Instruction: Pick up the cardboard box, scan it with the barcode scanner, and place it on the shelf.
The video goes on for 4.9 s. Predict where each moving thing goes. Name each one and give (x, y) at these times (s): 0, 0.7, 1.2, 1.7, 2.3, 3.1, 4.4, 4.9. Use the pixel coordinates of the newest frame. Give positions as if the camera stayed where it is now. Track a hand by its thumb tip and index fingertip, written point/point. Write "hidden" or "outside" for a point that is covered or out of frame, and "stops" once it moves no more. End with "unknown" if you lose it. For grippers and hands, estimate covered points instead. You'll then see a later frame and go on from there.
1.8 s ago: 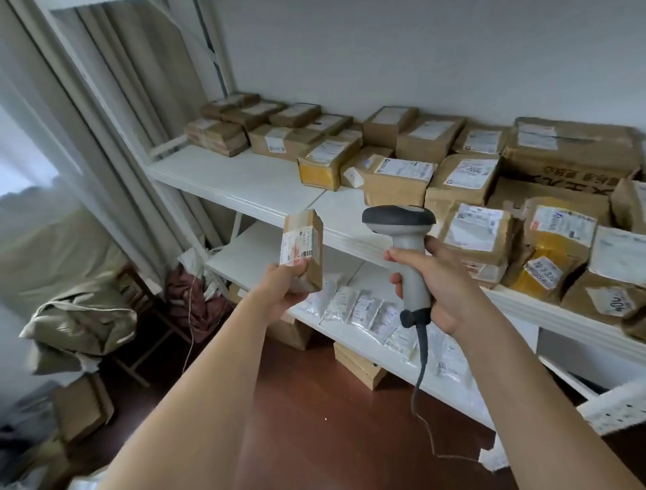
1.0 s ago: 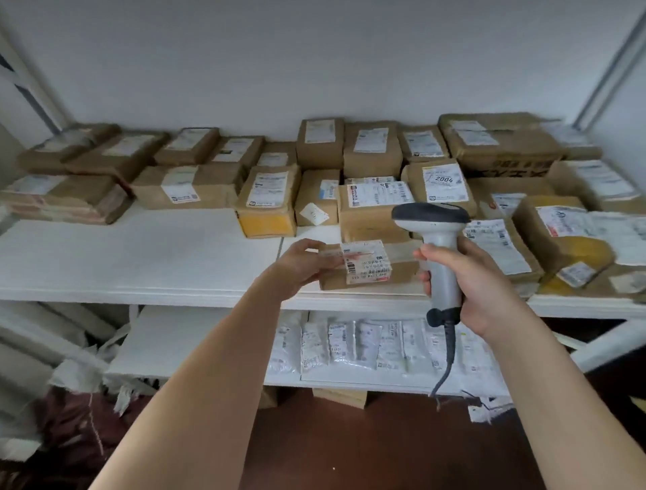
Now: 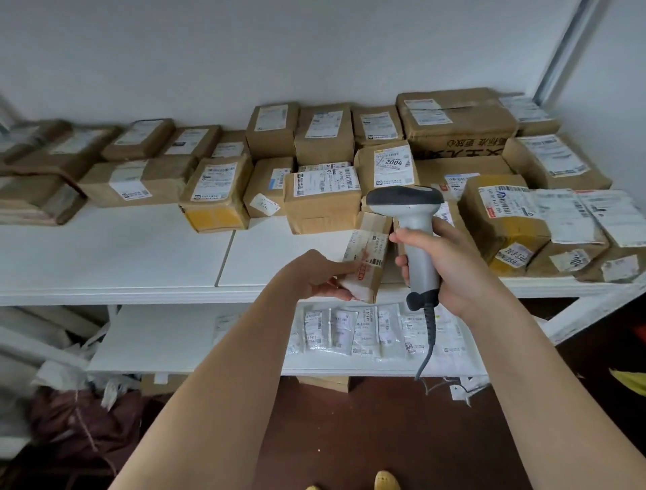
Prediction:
gray barcode scanner: (414, 236) (489, 268) outside outside hidden hidden hidden hidden
left hand: (360, 270)/(352, 279) (376, 251)/(350, 271) (548, 268)/(539, 276) outside outside outside outside outside
right hand: (391, 229)/(396, 222) (467, 255)/(470, 242) outside outside unknown

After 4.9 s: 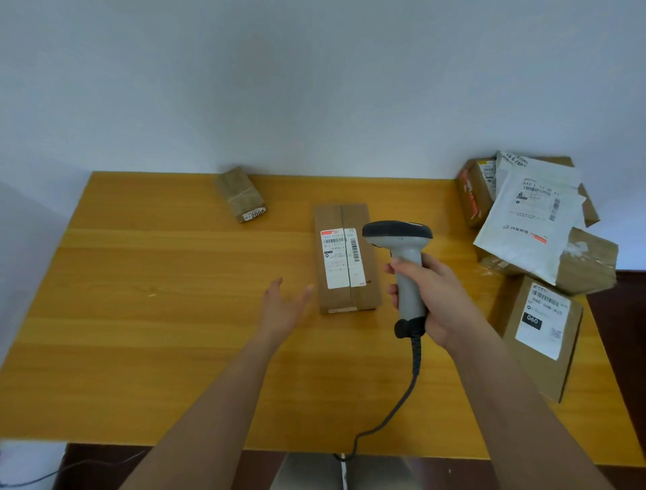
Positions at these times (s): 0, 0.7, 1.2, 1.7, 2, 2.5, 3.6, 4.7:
gray barcode scanner: (405, 269) (411, 264) (429, 266) (440, 272) (446, 265) (343, 323) hidden hidden
long cardboard box with red-marked white label: (346, 258) (346, 258) (346, 258) (345, 259) (352, 266) (231, 408) hidden hidden
left hand: (310, 283)/(282, 278) (341, 318)/(347, 283) (346, 319)/(348, 285) (349, 285)/(318, 288) (348, 294)/(323, 290) (245, 388)/(233, 378) unknown
right hand: (388, 258)/(389, 253) (399, 243)/(390, 249) (417, 241)/(405, 250) (426, 246)/(414, 255) (432, 242)/(418, 248) (310, 334)/(303, 315) unknown

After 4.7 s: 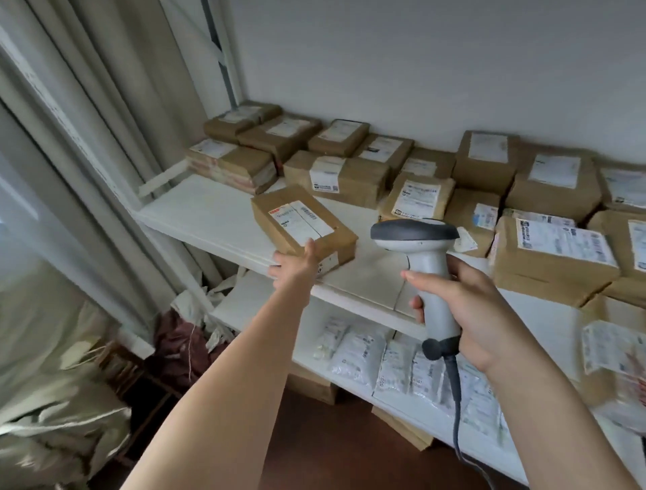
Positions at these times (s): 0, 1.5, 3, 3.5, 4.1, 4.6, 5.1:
left hand: (306, 238)/(281, 257) outside unknown
right hand: (402, 274)/(405, 267) outside unknown

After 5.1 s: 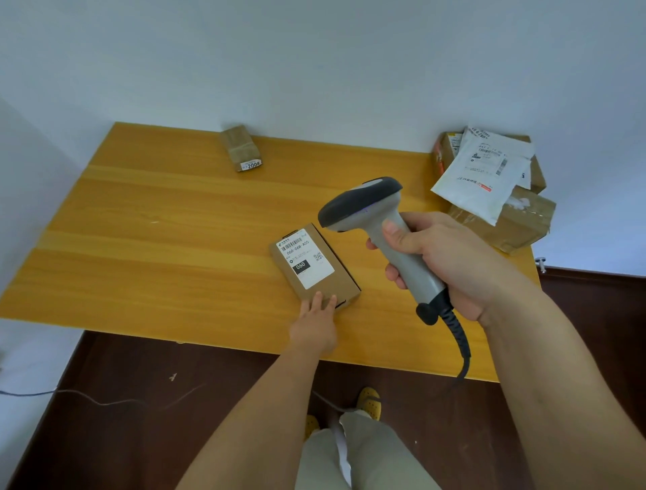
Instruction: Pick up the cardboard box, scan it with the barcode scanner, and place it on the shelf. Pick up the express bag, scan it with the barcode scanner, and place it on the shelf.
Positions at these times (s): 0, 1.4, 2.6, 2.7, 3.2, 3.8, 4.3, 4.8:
gray barcode scanner: (387, 238) (429, 242) hidden hidden hidden hidden hidden hidden
flat cardboard box with 060 label: (314, 267) (349, 257) hidden hidden hidden hidden hidden hidden
left hand: (322, 331)/(332, 290) (341, 286)/(305, 298) unknown
right hand: (376, 225)/(366, 235) (421, 233)/(407, 236) unknown

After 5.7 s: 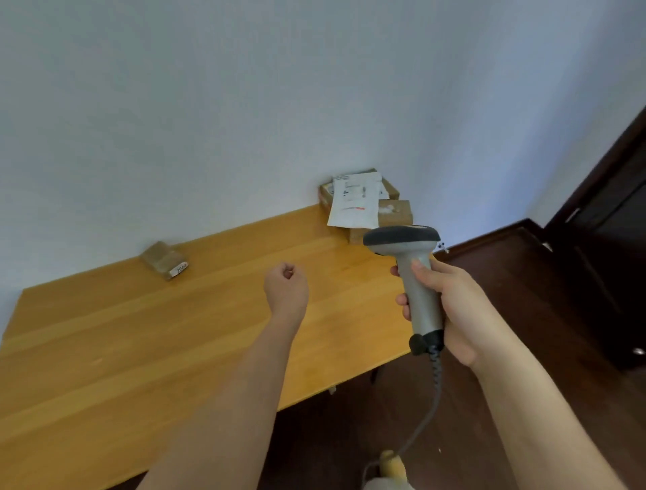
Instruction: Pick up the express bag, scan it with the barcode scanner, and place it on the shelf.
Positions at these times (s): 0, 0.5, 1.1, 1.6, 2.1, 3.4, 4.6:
gray barcode scanner: (415, 277) (430, 202) (372, 211) (340, 231) (340, 231) (347, 222) (292, 325)
white express bag with red logo: (355, 200) (361, 195) (318, 255) (306, 278) (306, 283) (308, 282) (197, 415)
left hand: (295, 269)/(298, 278) (344, 214)/(318, 230) (310, 285)/(310, 286) (312, 302)/(301, 279) (320, 304)/(313, 282) (314, 296)/(305, 302) (236, 437)/(217, 430)
right hand: (405, 261)/(392, 267) (425, 192)/(415, 198) (365, 203)/(359, 210) (333, 219)/(328, 230) (331, 218)/(326, 229) (338, 212)/(332, 223) (276, 311)/(261, 333)

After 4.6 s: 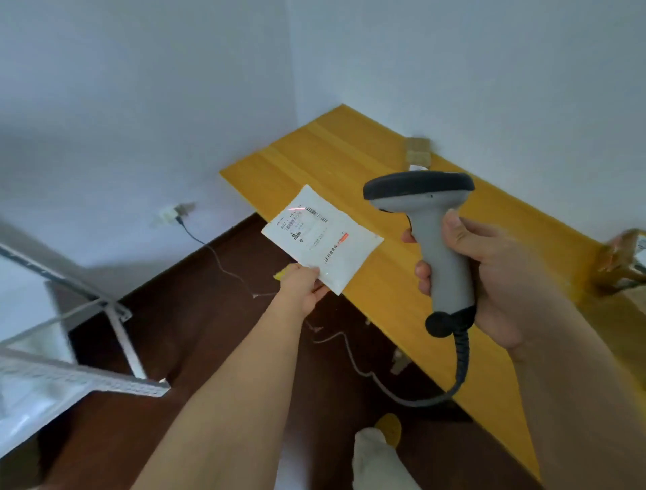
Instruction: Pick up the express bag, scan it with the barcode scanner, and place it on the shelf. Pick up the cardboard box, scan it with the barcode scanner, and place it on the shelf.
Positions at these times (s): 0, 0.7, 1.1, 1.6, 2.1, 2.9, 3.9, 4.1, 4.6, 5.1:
gray barcode scanner: (434, 237) outside outside hidden outside outside outside outside outside (569, 441)
white express bag with red logo: (321, 237) outside outside outside outside outside hidden hidden hidden hidden
left hand: (321, 277)/(318, 261) outside outside outside outside outside outside outside (204, 332)/(221, 335) (449, 314)/(449, 317)
right hand: (438, 211)/(408, 216) outside outside unknown

